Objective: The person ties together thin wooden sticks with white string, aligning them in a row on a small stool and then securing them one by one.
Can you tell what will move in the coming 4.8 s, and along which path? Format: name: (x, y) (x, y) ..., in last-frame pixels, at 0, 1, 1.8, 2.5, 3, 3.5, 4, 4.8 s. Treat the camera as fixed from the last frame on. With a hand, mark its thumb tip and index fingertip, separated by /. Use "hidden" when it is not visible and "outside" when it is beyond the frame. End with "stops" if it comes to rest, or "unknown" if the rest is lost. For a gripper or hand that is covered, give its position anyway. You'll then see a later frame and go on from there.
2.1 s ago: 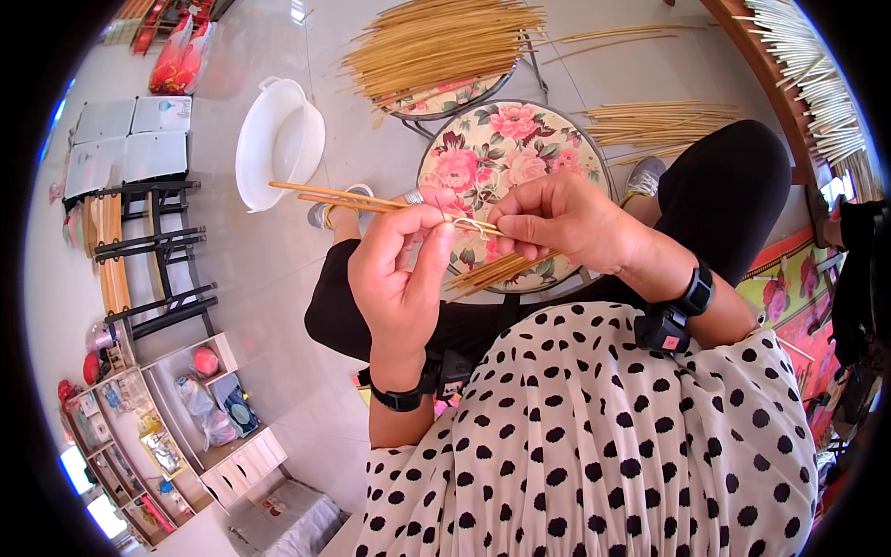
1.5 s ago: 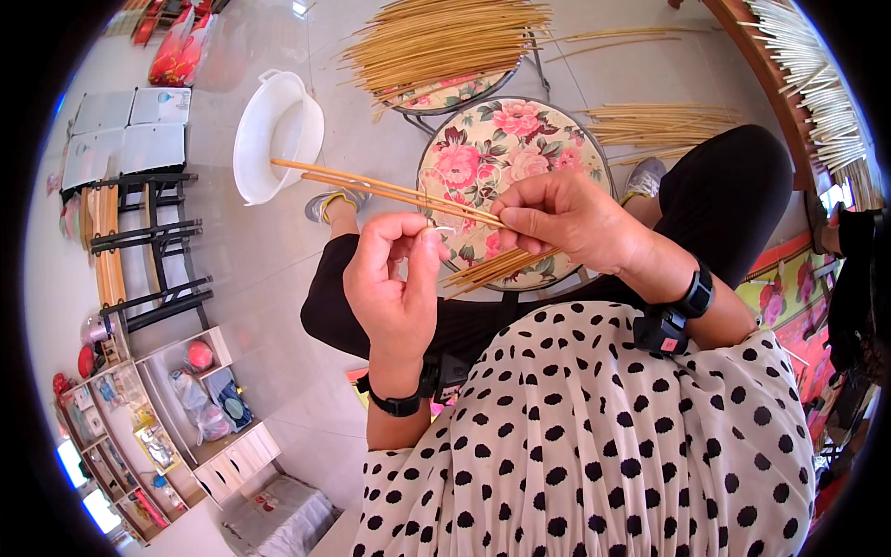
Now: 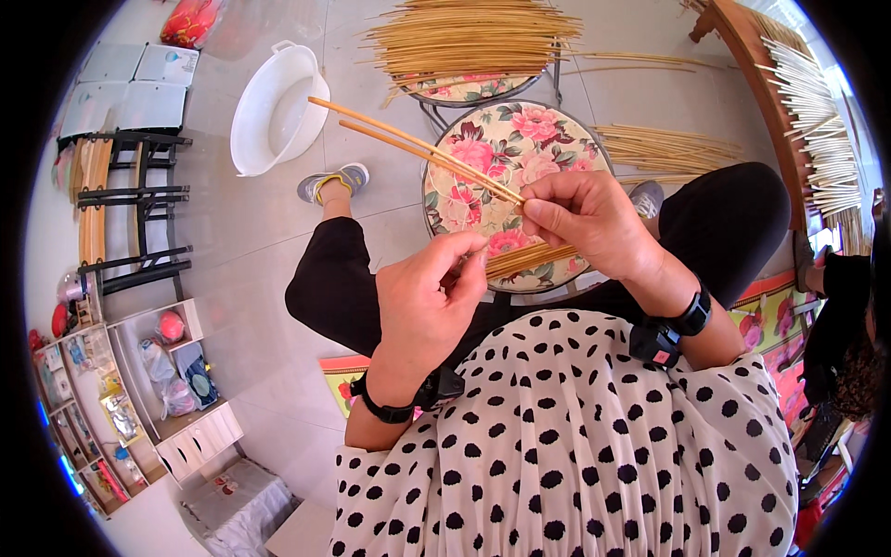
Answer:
first pair of thin wooden sticks: (448, 162) (450, 152) (447, 170) (444, 160) (438, 186) (446, 172) (445, 172) (456, 209)
white string: (498, 227) (500, 229) (500, 230) (498, 231) (500, 222) (506, 209) (473, 200) (449, 136)
left hand: (476, 255)/(478, 239) (477, 256)/(478, 243) (473, 257)/(477, 245) (477, 248)/(481, 236) (486, 227)/(486, 224) (499, 217)/(500, 215) (459, 212)/(451, 199) (365, 10)/(388, 35)
right hand: (524, 205)/(516, 212) (528, 201)/(516, 209) (527, 208)/(521, 210) (524, 209)/(514, 207) (512, 224)/(507, 210) (525, 208)/(521, 191) (531, 196)/(519, 177) (520, 209)/(502, 201)

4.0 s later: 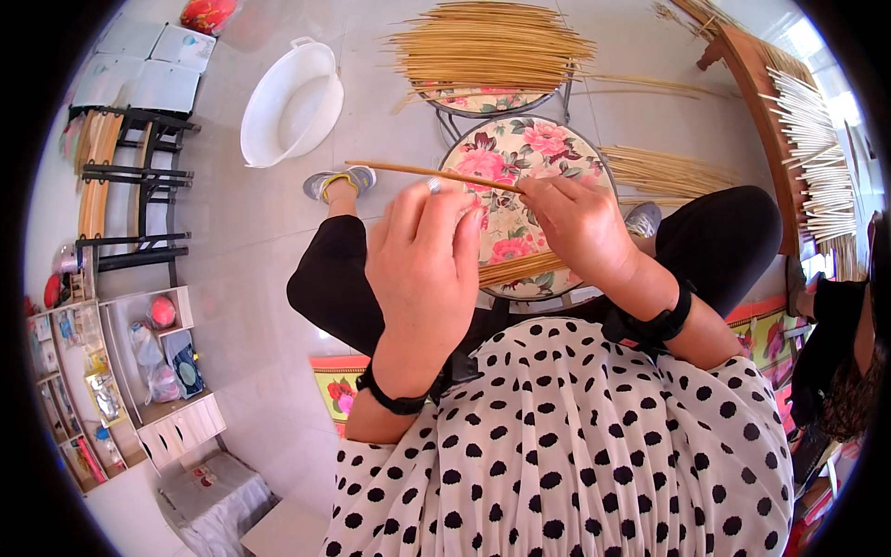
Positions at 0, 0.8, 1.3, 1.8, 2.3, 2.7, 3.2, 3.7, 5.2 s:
first pair of thin wooden sticks: (459, 177) (464, 215) (485, 206) (506, 207) (494, 225) (502, 222) (505, 225) (506, 227) (520, 228)
white string: (487, 203) (473, 141) (490, 182) (512, 197) (459, 142) (517, 194) (512, 190) (519, 193) (526, 212)
left hand: (473, 214)/(467, 201) (409, 15)/(428, 41) (464, 182)/(463, 177) (501, 196)/(495, 193) (404, 92)/(400, 91) (504, 189)/(509, 180) (490, 179)/(489, 179) (499, 180)/(503, 174) (509, 216)/(511, 214)
right hand: (538, 206)/(529, 187) (525, 219)/(509, 210) (540, 210)/(525, 201) (539, 216)/(525, 205) (537, 222)/(537, 222) (538, 222)/(533, 219) (539, 226)/(537, 226) (542, 227)/(537, 226) (546, 229)/(542, 229)

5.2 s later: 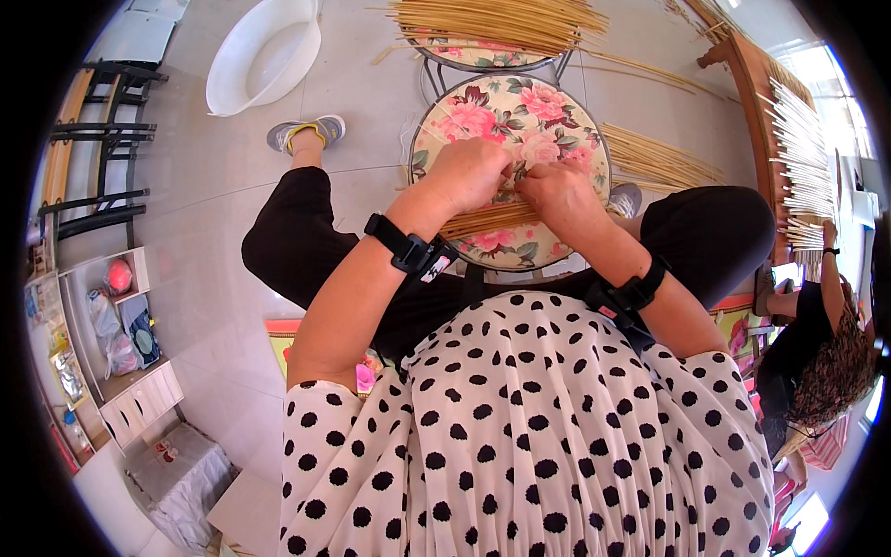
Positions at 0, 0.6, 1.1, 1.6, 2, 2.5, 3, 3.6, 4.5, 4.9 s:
row of tied wooden sticks: (504, 216) (507, 211) (501, 211) (511, 215) (510, 215) (520, 234) (518, 249) (521, 249) (520, 249) (520, 210)
left hand: (494, 178)/(496, 176) (490, 170)/(492, 168) (491, 167)/(491, 168) (486, 225)/(480, 218) (491, 260)/(484, 254) (496, 277)/(489, 272) (489, 288)/(480, 284) (483, 288)/(479, 284) (489, 283)/(482, 280) (493, 248)/(493, 237)
right hand: (533, 196)/(529, 196) (538, 202)/(529, 190) (520, 225)/(510, 198) (545, 259)/(541, 210) (535, 273)/(538, 211) (547, 288)/(545, 229) unknown

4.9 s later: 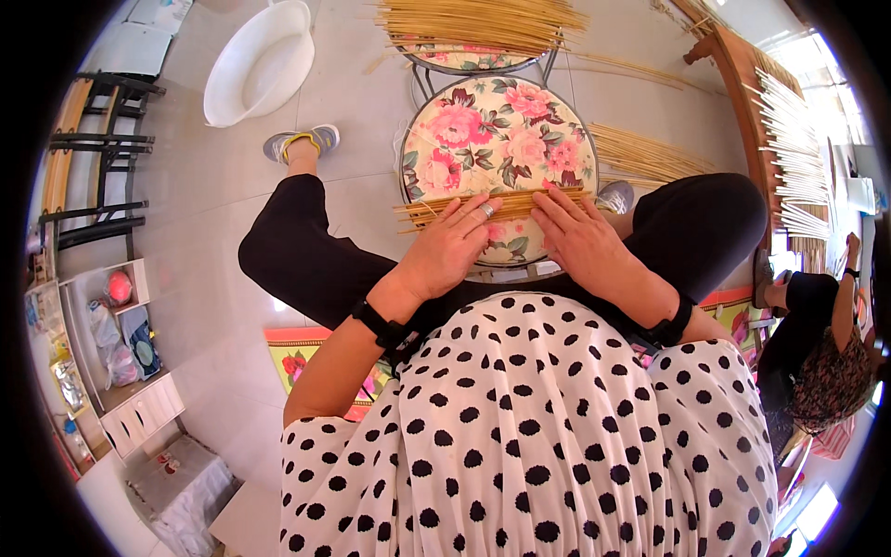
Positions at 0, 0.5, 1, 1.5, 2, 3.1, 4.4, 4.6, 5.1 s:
second pair of thin wooden sticks: hidden hidden hidden hidden (470, 52) (465, 61) (490, 117) (465, 93) (451, 124)
white string: hidden hidden (388, 133) (423, 119) (423, 119) (423, 119) hidden hidden hidden
left hand: (484, 245)/(484, 235) (372, 98)/(381, 86) (485, 170)/(483, 165) (439, 63)/(436, 62) (448, 58)/(449, 46) (442, 62)/(440, 58) (465, 99)/(467, 87) (438, 129)/(440, 112) (474, 135)/(482, 125)
right hand: (553, 249)/(540, 213) (554, 247)/(538, 216) (544, 119)/(541, 103) (533, 116)/(528, 102) (539, 129)/(529, 109) (537, 134)/(526, 115) (535, 132)/(521, 125) (538, 129)/(532, 137) (504, 171)/(500, 186)

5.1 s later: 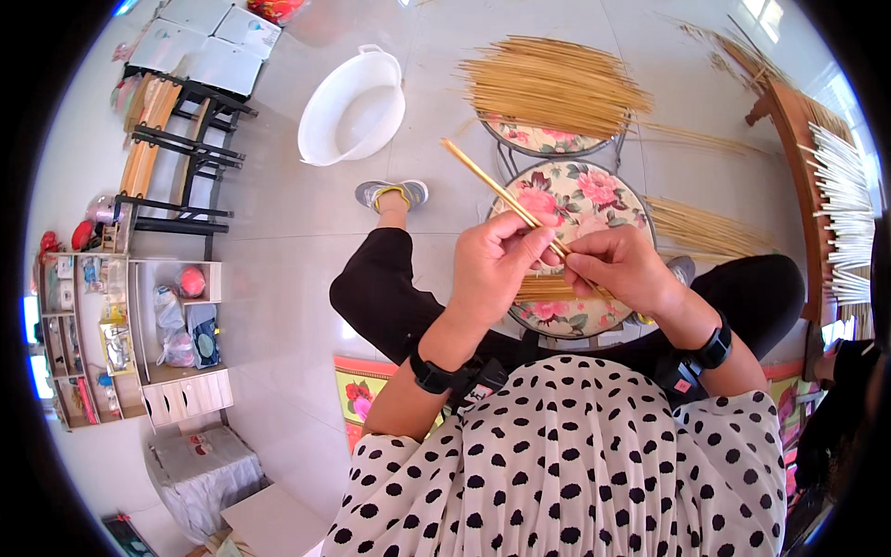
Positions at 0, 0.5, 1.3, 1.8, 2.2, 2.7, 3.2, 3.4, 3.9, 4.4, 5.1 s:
second pair of thin wooden sticks: (526, 216) (509, 236) (511, 239) (523, 227) (525, 231) (516, 228) (525, 224) (548, 191) (564, 175) (554, 177) (552, 180)
white string: hidden hidden hidden hidden hidden hidden hidden hidden (546, 237) (564, 255) (574, 246)
left hand: (544, 230)/(551, 219) (515, 238)/(523, 222) (523, 242)/(529, 226) (474, 215)/(484, 205) (507, 227)/(516, 217) (543, 236)/(548, 224) (535, 234)/(540, 222) (524, 237)/(528, 227) (542, 248)/(541, 244) (549, 261)/(558, 237) (547, 271)/(554, 256)
right hand: (568, 260)/(563, 271) (567, 257)/(555, 254) (576, 261)/(572, 249) (624, 201)/(606, 221) (605, 205)/(594, 224) (573, 243)/(571, 237) (572, 235)/(568, 231) (594, 217)/(590, 214) (610, 211)/(604, 216) (596, 223)/(585, 234) (595, 231)/(583, 242)

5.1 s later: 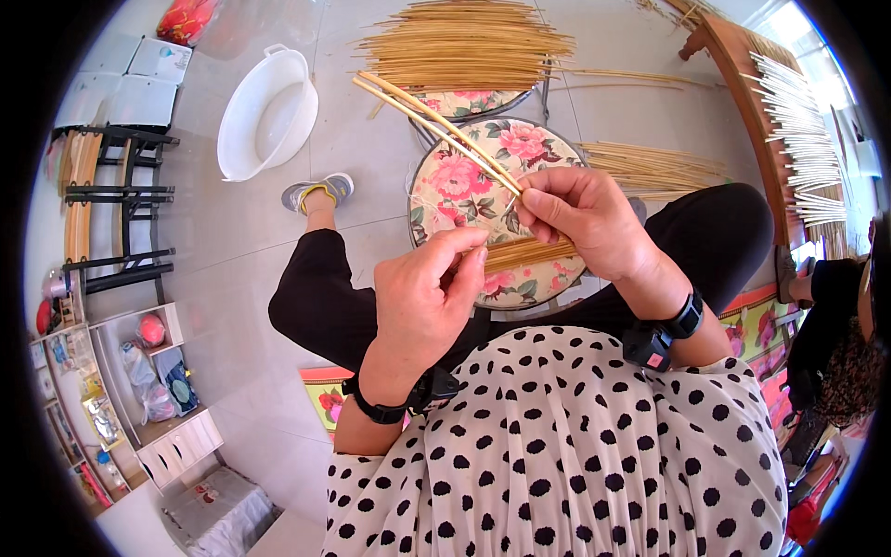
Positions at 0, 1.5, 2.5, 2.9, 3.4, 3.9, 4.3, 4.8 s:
second pair of thin wooden sticks: (464, 145) (436, 179) (439, 185) (483, 190) (485, 164) (463, 187) (466, 195) (476, 194)
white string: (504, 213) (490, 217) (494, 214) (488, 185) (486, 150) (471, 119) (457, 161) (493, 176)
left hand: (475, 249)/(480, 230) (476, 230)/(477, 221) (488, 216)/(488, 216) (476, 181)/(470, 178) (477, 124)/(471, 130) (434, 32)/(442, 41) (449, 156)/(450, 151) (495, 169)/(489, 175)
right hand: (523, 193)/(513, 207) (505, 212)/(497, 210) (516, 222)/(507, 196) (518, 212)/(508, 191) (523, 188)/(518, 180) (520, 192)/(506, 179) (525, 202)/(506, 181) (519, 199)/(510, 186)

